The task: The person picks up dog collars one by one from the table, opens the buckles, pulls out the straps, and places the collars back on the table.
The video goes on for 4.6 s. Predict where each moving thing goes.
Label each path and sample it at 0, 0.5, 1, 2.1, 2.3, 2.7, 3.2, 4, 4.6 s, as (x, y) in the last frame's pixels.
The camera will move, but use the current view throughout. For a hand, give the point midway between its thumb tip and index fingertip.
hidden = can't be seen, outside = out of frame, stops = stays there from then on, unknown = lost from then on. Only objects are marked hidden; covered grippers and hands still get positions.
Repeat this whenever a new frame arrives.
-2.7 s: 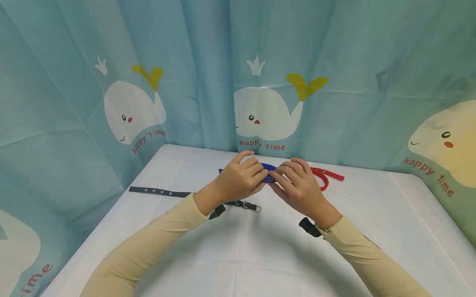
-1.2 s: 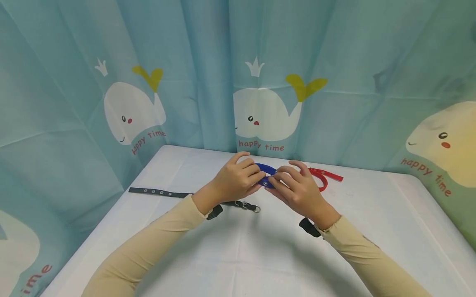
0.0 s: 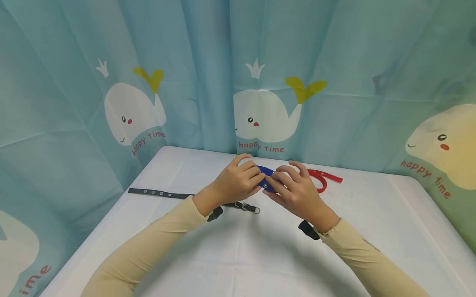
blue dog collar: (266, 175) (265, 174) (264, 176) (262, 177) (261, 179) (268, 193) (266, 190) (265, 183) (265, 184)
left hand: (261, 179) (260, 179) (260, 179) (256, 180) (258, 183) (263, 195) (254, 186) (262, 184) (261, 186)

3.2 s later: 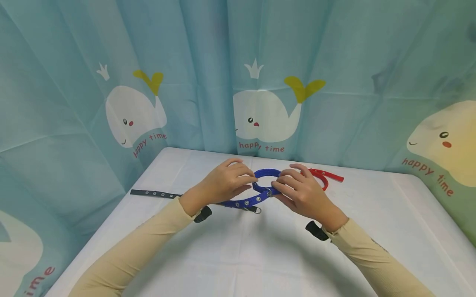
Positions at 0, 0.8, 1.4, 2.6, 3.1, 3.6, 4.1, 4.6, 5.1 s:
blue dog collar: (266, 190) (265, 183) (264, 184) (264, 180) (263, 181) (263, 176) (262, 181) (263, 182) (261, 186)

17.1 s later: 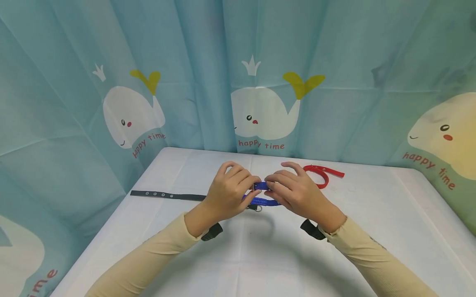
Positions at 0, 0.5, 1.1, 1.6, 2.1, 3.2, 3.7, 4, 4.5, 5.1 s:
blue dog collar: (261, 190) (261, 195) (260, 205) (255, 205) (251, 205) (224, 196) (204, 211) (201, 211) stops
left hand: (259, 186) (260, 187) (261, 187) (258, 187) (258, 189) (193, 193) (167, 207) (159, 207) (153, 206) (197, 198)
right hand: (266, 190) (264, 191) (263, 189) (267, 190) (281, 190) (286, 204) (260, 218) (251, 219) (248, 218) (254, 214)

